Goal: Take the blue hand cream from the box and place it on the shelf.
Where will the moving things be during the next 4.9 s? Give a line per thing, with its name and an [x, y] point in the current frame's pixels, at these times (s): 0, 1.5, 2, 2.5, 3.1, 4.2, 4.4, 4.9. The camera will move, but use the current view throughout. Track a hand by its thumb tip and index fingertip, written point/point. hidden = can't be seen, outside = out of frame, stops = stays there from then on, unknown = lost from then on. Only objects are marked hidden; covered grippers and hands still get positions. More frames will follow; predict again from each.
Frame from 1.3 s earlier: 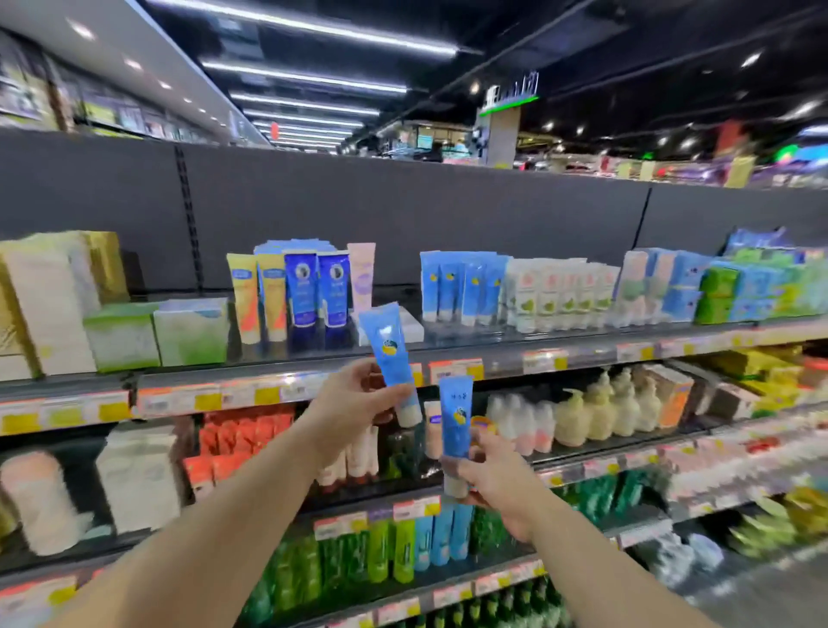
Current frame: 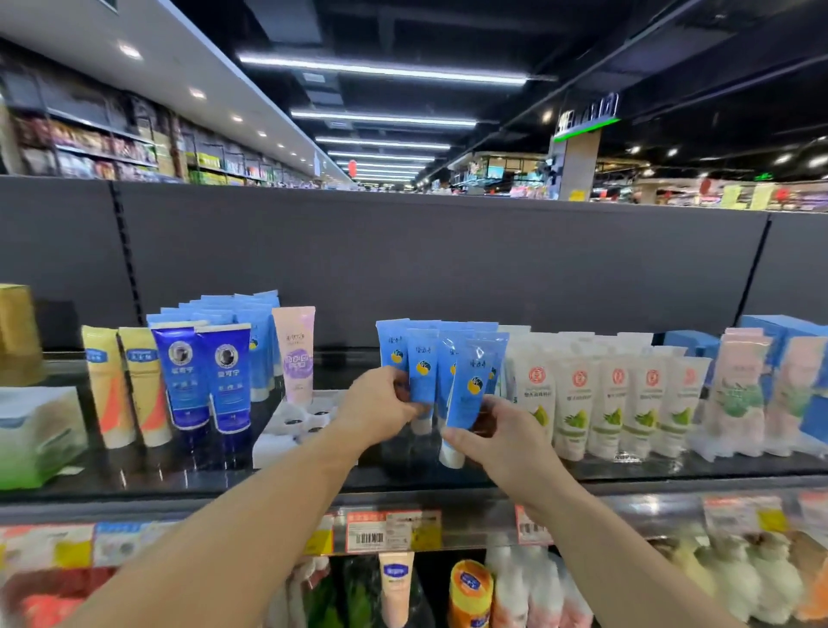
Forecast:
light blue hand cream tube: [468, 395] [393, 374] stops
left hand: [429, 405]/[418, 381] [387, 389]/[369, 367] outside unknown
right hand: [443, 428]/[448, 405] [419, 442]/[411, 434] [53, 545]/[66, 528] unknown

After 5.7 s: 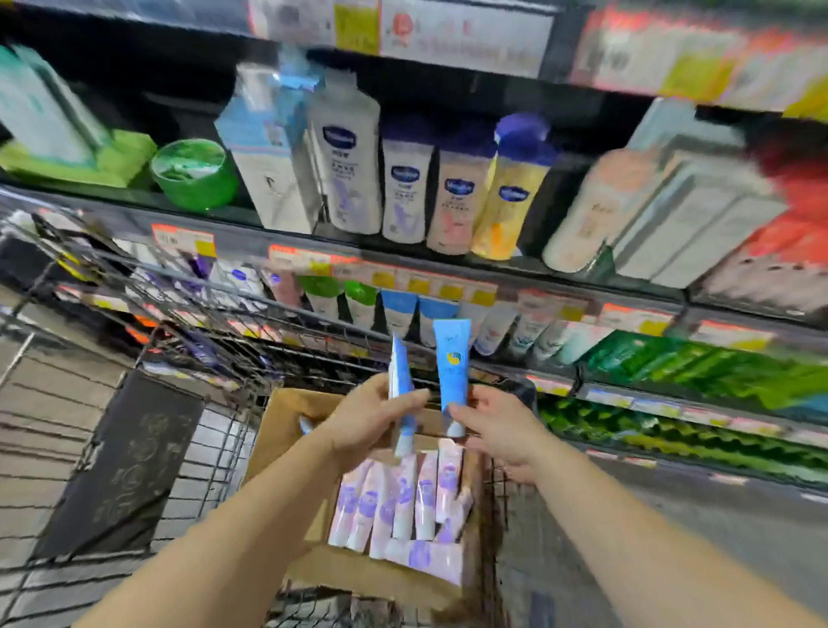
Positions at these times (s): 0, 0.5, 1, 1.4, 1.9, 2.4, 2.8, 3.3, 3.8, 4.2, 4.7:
light blue hand cream tube: [401, 392] outside outside outside outside outside outside stops
light blue hand cream tube: [453, 373] outside outside outside hidden hidden hidden outside outside outside outside
left hand: [429, 398]/[416, 403] outside outside outside outside outside outside outside outside outside outside
right hand: [446, 410]/[445, 404] outside outside outside outside outside outside outside outside outside outside

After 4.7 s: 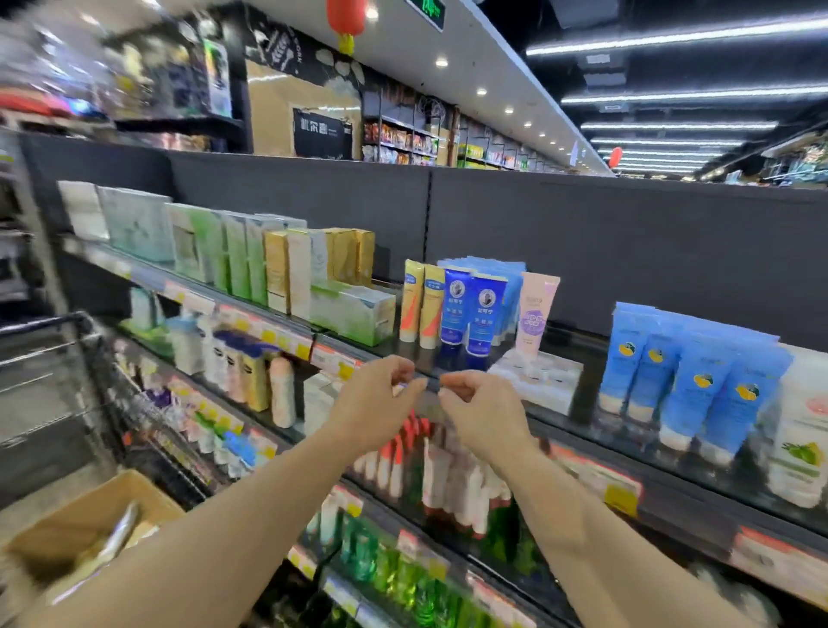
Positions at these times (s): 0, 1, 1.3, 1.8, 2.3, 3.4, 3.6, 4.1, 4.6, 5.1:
light blue hand cream tube: hidden [128, 528] [128, 528] [128, 528] [132, 529] [182, 521] [175, 519] [161, 479] [208, 463] [386, 547]
light blue hand cream tube: hidden [172, 546] [172, 546] [172, 546] [172, 546] [171, 539] [155, 523] [127, 460] [159, 440] [335, 461]
left hand: [423, 376]/[415, 362] [41, 404]/[33, 381] [73, 428]/[69, 411] [114, 514]/[115, 507] [134, 542]/[125, 539] [179, 531]/[177, 549] [164, 522]/[160, 533] [129, 479]/[123, 475] [152, 478]/[176, 464] [339, 516]/[373, 495]
right hand: [441, 391]/[437, 380] [79, 396]/[103, 372] [109, 411]/[130, 392] [139, 490]/[156, 482] [145, 540]/[164, 533] [155, 532]/[164, 542] [147, 526]/[159, 540] [131, 494]/[147, 491] [193, 465]/[188, 469] [356, 537]/[373, 534]

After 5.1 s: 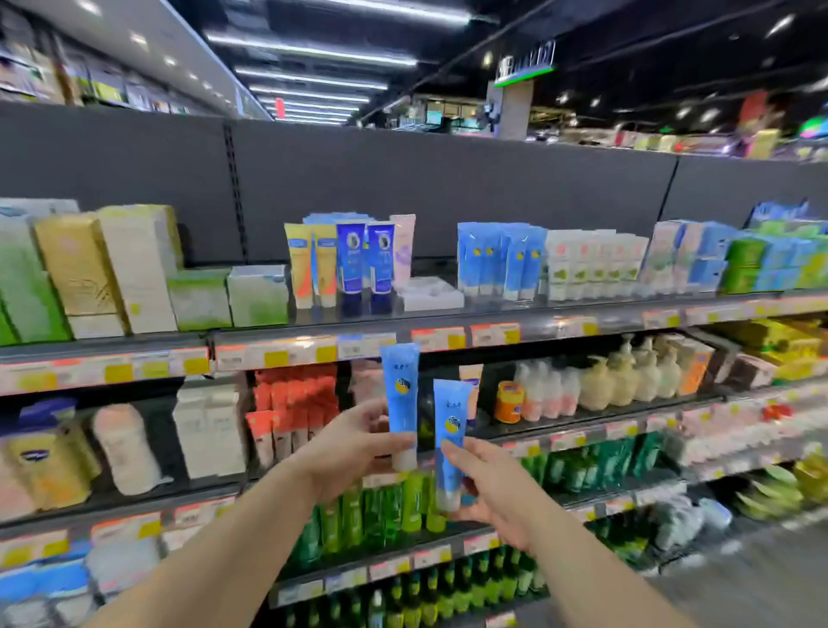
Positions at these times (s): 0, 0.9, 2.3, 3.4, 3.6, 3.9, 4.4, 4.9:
light blue hand cream tube: [452, 438] [554, 279] [504, 266] [476, 267] stops
light blue hand cream tube: [402, 401] [490, 245] [556, 241] stops
left hand: [416, 442]/[420, 416] [494, 274]/[489, 266] [518, 276]/[516, 269] [488, 273]/[473, 262] [487, 273]/[472, 261] [487, 275]/[471, 270] [487, 279]/[470, 275] [483, 282]/[472, 276]
right hand: [438, 444]/[430, 443] [537, 290]/[538, 285] [505, 285]/[508, 266] [516, 293]/[510, 284] [516, 293]/[510, 285] [515, 293]/[511, 285] [521, 255]/[517, 254] [503, 224]/[491, 227]

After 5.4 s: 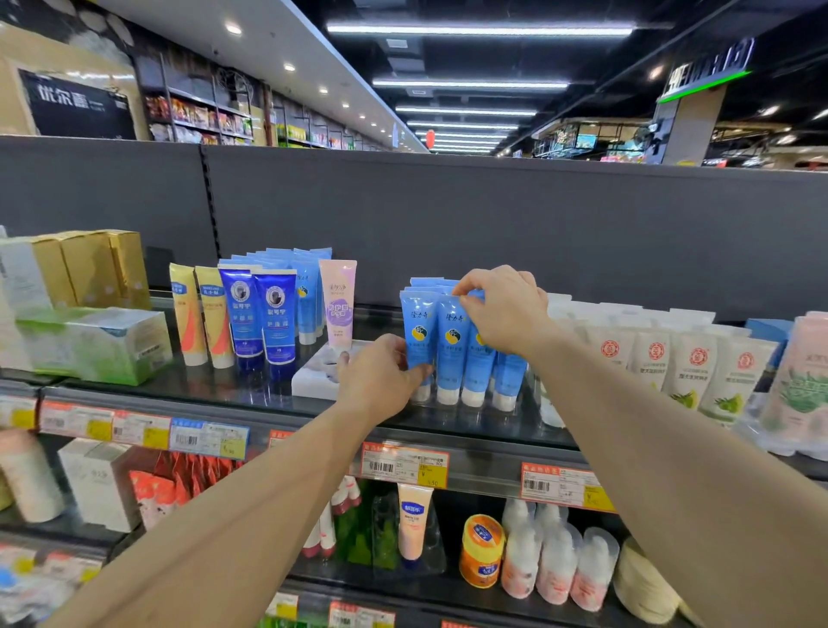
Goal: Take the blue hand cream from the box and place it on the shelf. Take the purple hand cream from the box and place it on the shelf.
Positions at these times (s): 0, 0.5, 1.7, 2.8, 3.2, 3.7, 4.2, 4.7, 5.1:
left hand: [428, 358]/[413, 347] [433, 362]/[409, 346] outside outside outside outside outside outside outside
right hand: [470, 289]/[453, 291] [467, 286]/[458, 281] outside outside outside outside outside outside outside

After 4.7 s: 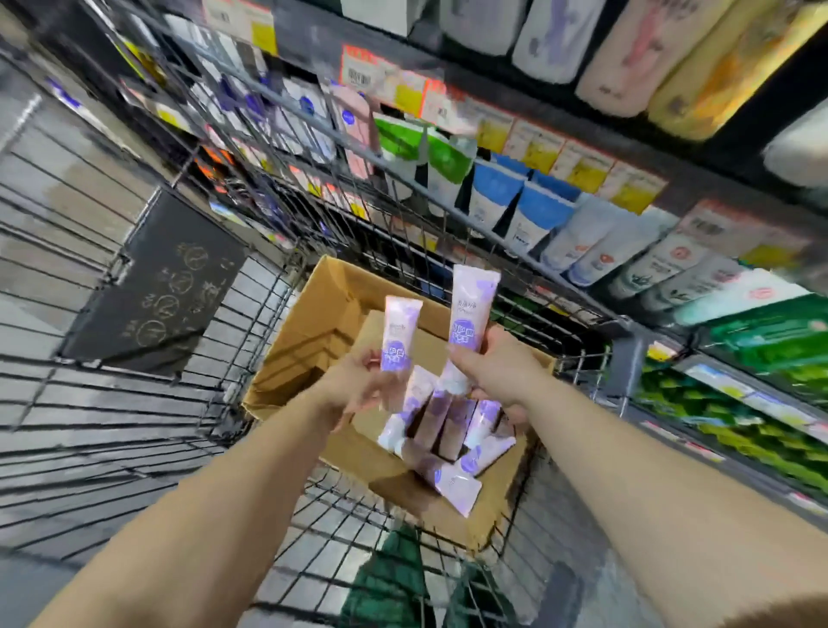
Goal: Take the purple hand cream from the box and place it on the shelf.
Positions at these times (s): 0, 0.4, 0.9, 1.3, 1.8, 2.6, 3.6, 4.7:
pale purple hand cream tube: [396, 347] [588, 252] hidden hidden hidden hidden hidden hidden
pale purple hand cream tube: [466, 326] [758, 309] hidden hidden hidden hidden hidden hidden
left hand: [406, 378]/[396, 366] [729, 336]/[643, 280] unknown
right hand: [443, 343]/[457, 342] [695, 348]/[708, 357] unknown

